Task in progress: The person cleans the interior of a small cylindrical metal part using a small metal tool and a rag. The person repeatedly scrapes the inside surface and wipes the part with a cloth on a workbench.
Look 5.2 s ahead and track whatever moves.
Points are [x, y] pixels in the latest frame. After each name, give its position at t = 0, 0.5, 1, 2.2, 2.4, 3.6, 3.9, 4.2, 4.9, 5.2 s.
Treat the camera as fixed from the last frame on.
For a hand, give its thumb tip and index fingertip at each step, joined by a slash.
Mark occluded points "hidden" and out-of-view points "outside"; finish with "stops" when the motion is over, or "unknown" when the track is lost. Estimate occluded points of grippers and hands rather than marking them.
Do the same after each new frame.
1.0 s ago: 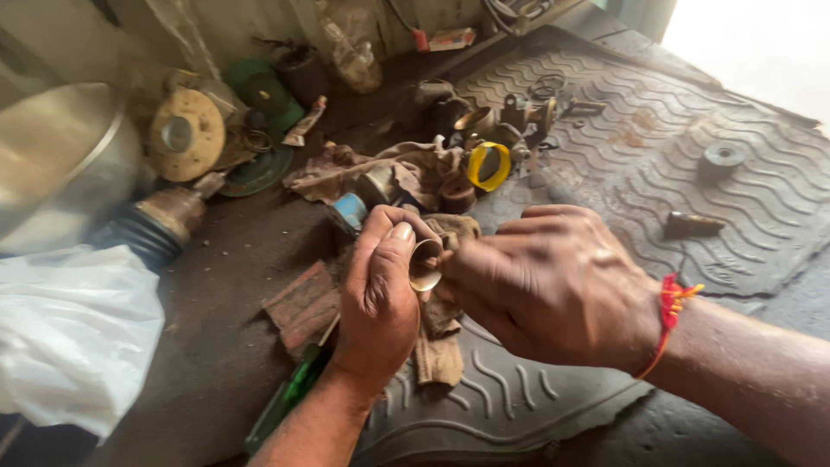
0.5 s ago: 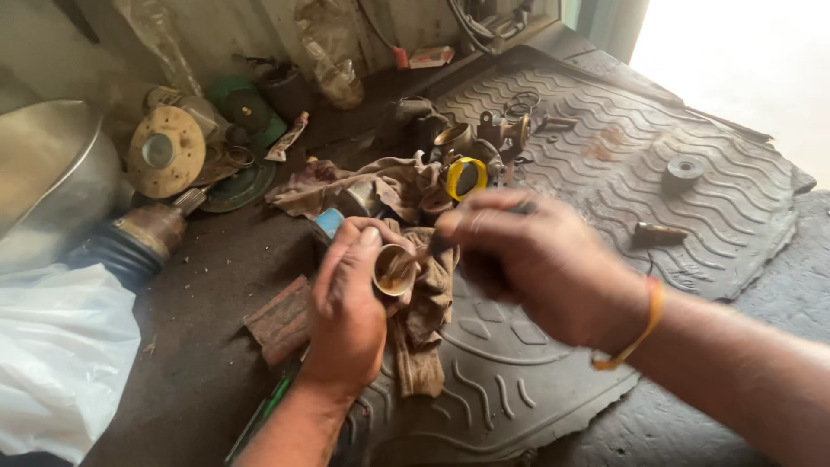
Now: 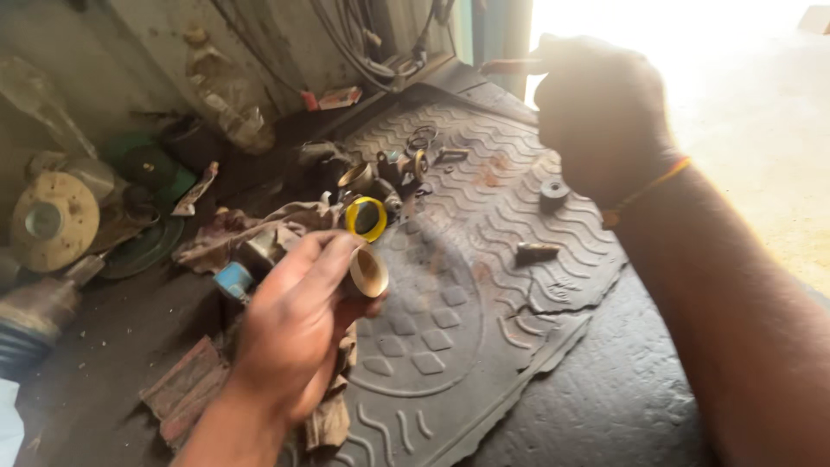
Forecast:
small cylindrical metal cup: [367, 274] [498, 165] [433, 191] [306, 292] [319, 291] hidden hidden hidden [347, 266] [360, 248]
thin metal scraping tool: [511, 66] [557, 50] [514, 64] [499, 217] [497, 238] stops
dirty brown rag: [332, 396] [332, 396] [332, 396] [318, 347] [325, 293] [298, 324] [301, 310] [315, 311] [349, 304] [369, 302]
left hand: [337, 243]/[362, 252] [522, 165]/[498, 167] [408, 164]/[427, 167] [289, 238]/[319, 256] [297, 235]/[322, 268] [295, 223]/[327, 242] [282, 224]/[320, 234] [302, 220]/[342, 232] [328, 233]/[350, 252] [353, 250]/[348, 234]
right hand: [550, 108]/[530, 86] [589, 29]/[580, 42] [542, 46]/[534, 62] [378, 253]/[385, 248] [426, 164]/[420, 171] [343, 300]/[320, 244] [360, 292]/[323, 207] [364, 287]/[322, 198] [387, 269]/[344, 181] [397, 236]/[362, 179]

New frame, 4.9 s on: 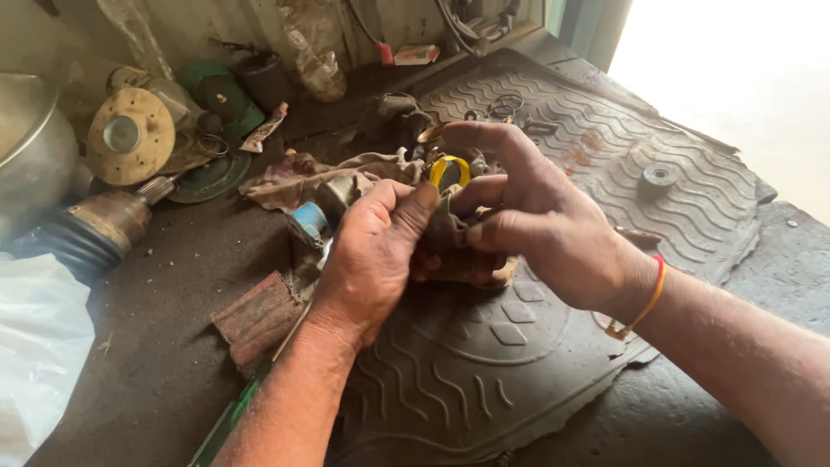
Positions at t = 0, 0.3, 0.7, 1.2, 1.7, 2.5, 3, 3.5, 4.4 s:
small cylindrical metal cup: [437, 227] [458, 209] [460, 217] [453, 206] [415, 208] [428, 237] [416, 214] [402, 190] [355, 145]
dirty brown rag: [467, 259] [477, 264] [478, 265] [481, 266] [480, 234] [471, 253] [479, 247] [467, 249] [360, 372]
left hand: [428, 188]/[438, 214] [457, 209]/[443, 194] [448, 216]/[449, 212] [472, 234]/[458, 194] [438, 227]/[401, 206] [472, 248]/[437, 213] [439, 236]/[409, 195] [430, 208]/[409, 184] [368, 169]/[339, 133]
right hand: [489, 235]/[453, 135] [501, 203]/[463, 140] [503, 211]/[463, 149] [493, 191]/[455, 149] [515, 161]/[492, 140] [450, 202]/[456, 200] [483, 190]/[475, 184] [462, 219]/[455, 202] [406, 379]/[347, 347]

